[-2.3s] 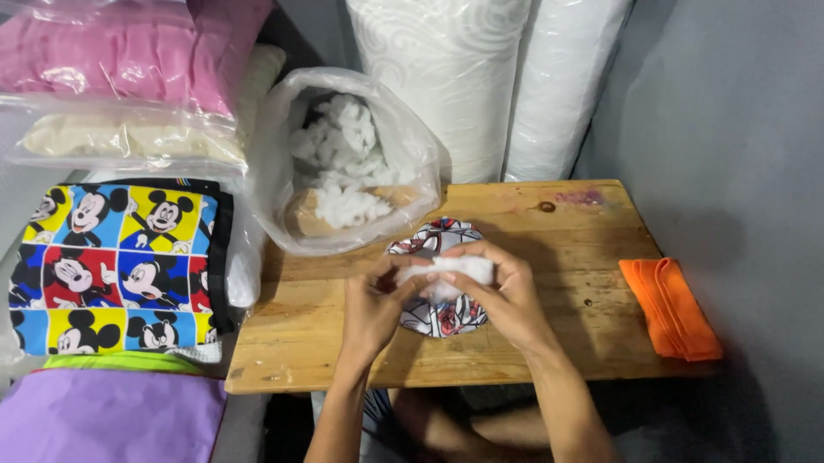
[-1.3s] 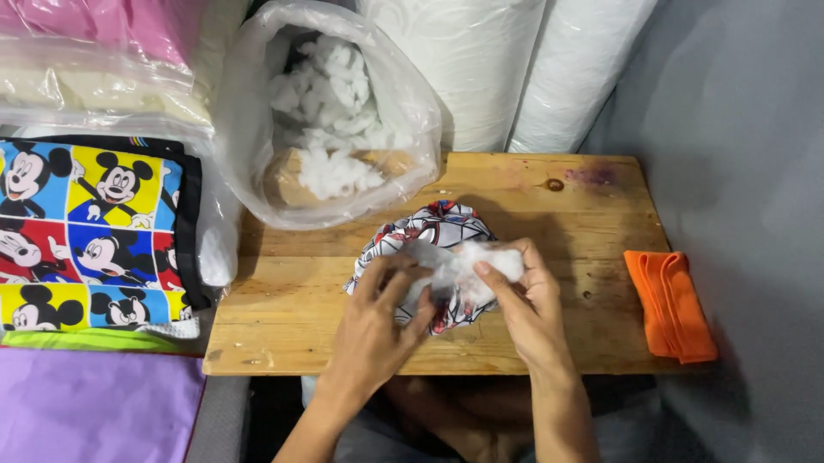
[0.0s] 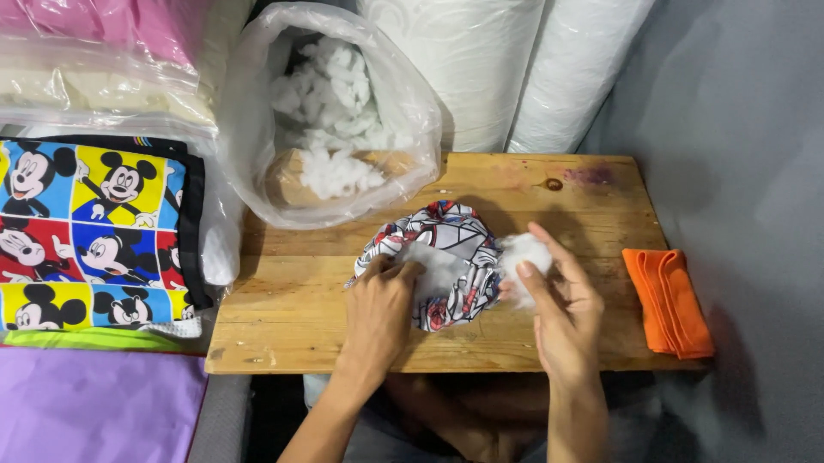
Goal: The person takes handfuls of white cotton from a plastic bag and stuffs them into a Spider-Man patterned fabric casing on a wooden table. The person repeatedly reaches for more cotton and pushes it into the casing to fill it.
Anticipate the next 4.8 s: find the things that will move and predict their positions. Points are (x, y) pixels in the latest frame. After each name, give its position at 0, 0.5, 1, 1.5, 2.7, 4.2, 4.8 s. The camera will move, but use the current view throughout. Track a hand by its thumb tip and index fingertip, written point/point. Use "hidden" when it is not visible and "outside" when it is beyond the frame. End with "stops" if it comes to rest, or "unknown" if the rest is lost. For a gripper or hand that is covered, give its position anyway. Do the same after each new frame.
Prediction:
handful of white cotton: (524, 262) (456, 273) (459, 285) (455, 281) (456, 263) (405, 258) hidden
left hand: (411, 283)/(421, 275) (467, 299)/(454, 234) (472, 292)/(479, 266) (436, 263)/(439, 258) (413, 264)/(395, 228) (394, 270)/(371, 246) (425, 314)/(447, 297)
right hand: (523, 266)/(536, 230) (478, 270)/(475, 258) (464, 283)/(466, 275) (471, 292)/(475, 279) (474, 271)/(480, 264) (436, 292)/(410, 277) (490, 265)/(503, 273)

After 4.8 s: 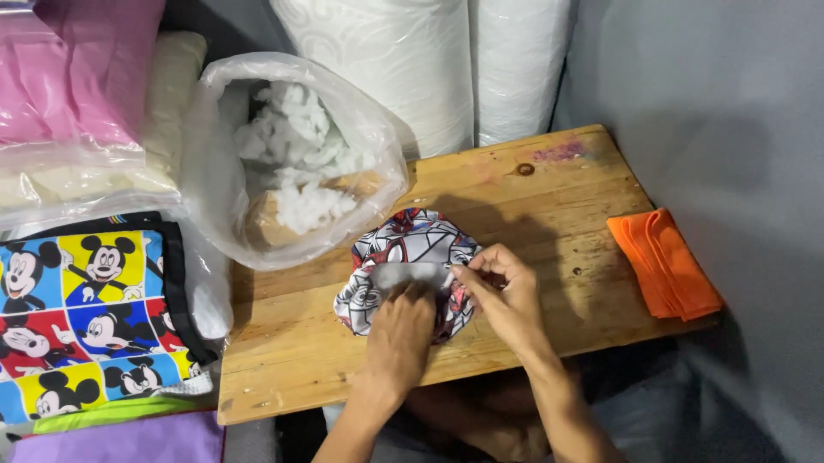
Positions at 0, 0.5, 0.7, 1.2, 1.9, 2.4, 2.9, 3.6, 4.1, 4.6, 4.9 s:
Spider-Man patterned fabric casing: (411, 274) (421, 278) (415, 275) (411, 281) (406, 278) (404, 276) (408, 277) (435, 269) (425, 275) stops
left hand: (411, 327)/(428, 306) (424, 297)/(427, 289) (420, 302)/(436, 295) (406, 303)/(404, 308) (347, 306)/(338, 336) (337, 301)/(329, 336) (332, 301)/(325, 338) (350, 280)/(337, 322) (337, 288)/(330, 326) (342, 294)/(333, 334) (332, 284)/(324, 326)
right hand: (457, 268)/(472, 273) (479, 270)/(497, 272) (471, 272)/(488, 270) (468, 267)/(484, 270) (402, 326)/(389, 325) (393, 307)/(361, 282) (391, 318)/(367, 300) (428, 342)/(441, 330) (401, 354)/(427, 328) (429, 347)/(441, 339) (431, 335)/(445, 329)

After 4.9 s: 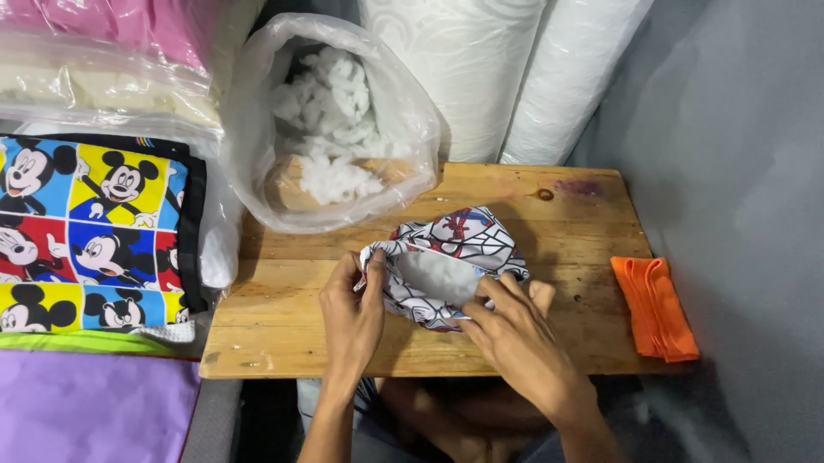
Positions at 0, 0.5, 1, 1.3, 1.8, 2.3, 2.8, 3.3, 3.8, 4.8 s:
large wad of white cotton: (337, 179) (337, 179) (337, 179) (346, 167) (365, 150) (399, 180) (397, 185) (392, 182) (397, 185) (361, 175)
left hand: (376, 254)/(360, 294) (353, 263)/(355, 278) (375, 180)/(333, 134) (377, 168)/(346, 160) (358, 138)/(364, 134) (403, 160)/(398, 162) (400, 168)/(390, 172) (388, 167)/(400, 166) (399, 165)/(402, 174) (380, 166)/(355, 173)
right hand: (457, 324)/(471, 322) (516, 285)/(516, 280) (543, 268)/(539, 270) (545, 264)/(538, 272) (541, 260)/(530, 273) (428, 187)/(423, 159) (490, 161)/(496, 141) (436, 285)/(428, 280) (432, 194)/(433, 167) (495, 165)/(500, 155)

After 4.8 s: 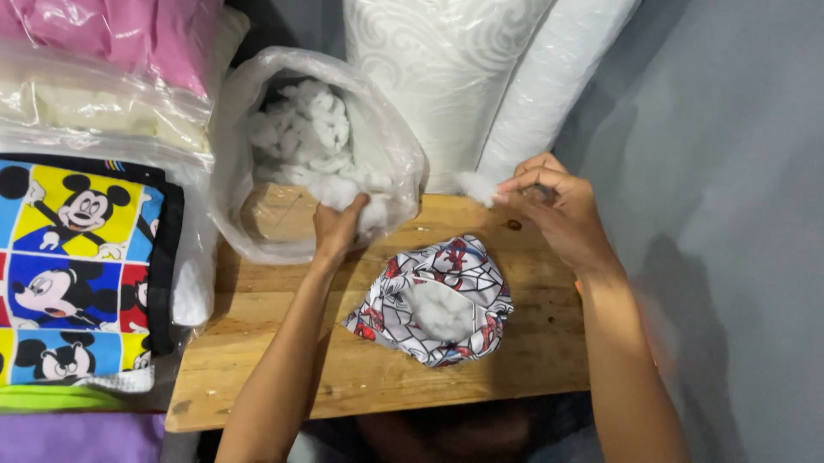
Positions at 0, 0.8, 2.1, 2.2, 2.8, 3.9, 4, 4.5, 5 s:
large wad of white cotton: (352, 203) (357, 206) (316, 191) (323, 192) (370, 204) (388, 197) (391, 198) (407, 194) (403, 209)
left hand: (372, 195)/(341, 201) (372, 199)/(369, 203) (314, 162)/(334, 181) (323, 164)/(334, 185) (385, 188)/(393, 202) (402, 200)/(400, 201) (401, 203)/(400, 209) (420, 203)/(409, 191) (429, 213)/(412, 203)
right hand: (497, 197)/(501, 187) (474, 321)/(457, 317) (416, 216)/(423, 201) (431, 269)/(439, 257) (441, 325)/(439, 309) (425, 215)/(414, 192) (425, 214)/(419, 195) (434, 211)/(434, 182) (431, 216)/(436, 191)

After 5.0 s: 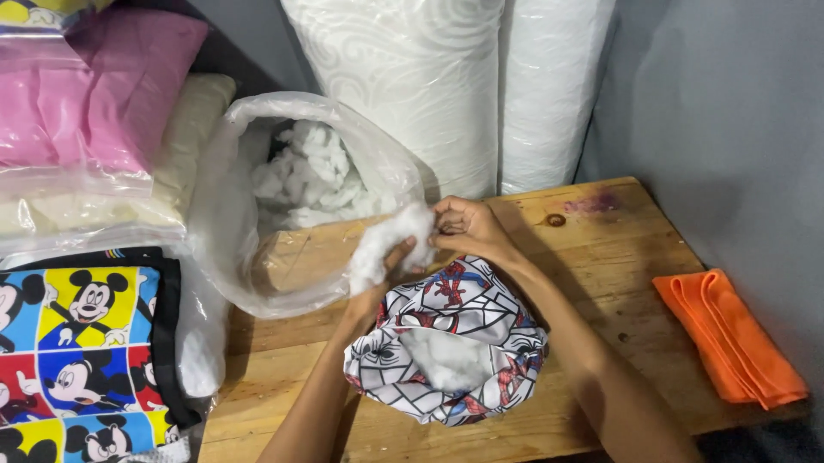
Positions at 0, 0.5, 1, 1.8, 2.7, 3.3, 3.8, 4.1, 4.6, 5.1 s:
large wad of white cotton: (393, 243) (343, 235) (344, 231) (366, 238) (388, 243) (398, 254) (426, 229) (430, 206) (423, 209) (395, 228)
left hand: (420, 243)/(408, 232) (353, 231)/(337, 216) (349, 226)/(353, 213) (372, 227)/(383, 221) (405, 233)/(394, 228) (414, 257)/(412, 235) (418, 270)/(431, 226) (355, 225)/(369, 206) (381, 237)/(386, 215) (406, 233)/(389, 211)
right hand: (426, 245)/(428, 214) (463, 207)/(467, 182) (407, 374)/(405, 377) (441, 271)/(451, 276) (426, 251)/(422, 206) (421, 250)/(414, 215) (436, 240)/(437, 199) (439, 231)/(449, 196) (441, 227)/(447, 198) (430, 241)/(443, 199)

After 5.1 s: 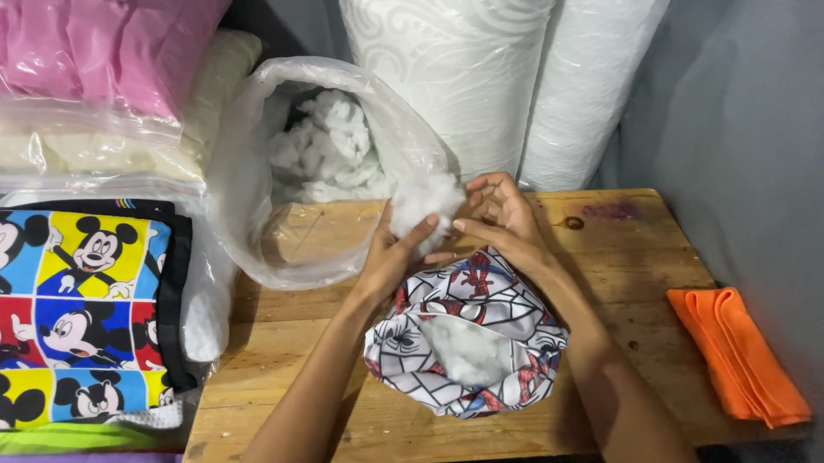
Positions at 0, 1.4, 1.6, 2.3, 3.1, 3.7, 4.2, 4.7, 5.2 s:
large wad of white cotton: (425, 208) (418, 224) (420, 229) (389, 204) (399, 217) (383, 216) (381, 220) (359, 215) (370, 219)
left hand: (438, 214)/(418, 191) (410, 213)/(410, 208) (414, 219)/(414, 215) (401, 204)/(399, 190) (416, 215)/(401, 193) (404, 222)/(411, 219) (418, 213)/(402, 205) (372, 197)/(391, 203) (387, 197)/(403, 212)
right hand: (456, 227)/(474, 185) (465, 353)/(453, 311) (450, 395)/(426, 354) (453, 239)/(451, 215) (441, 204)/(449, 168) (428, 211)/(431, 200) (416, 236)/(404, 220) (470, 336)/(481, 355) (527, 394)/(478, 369)

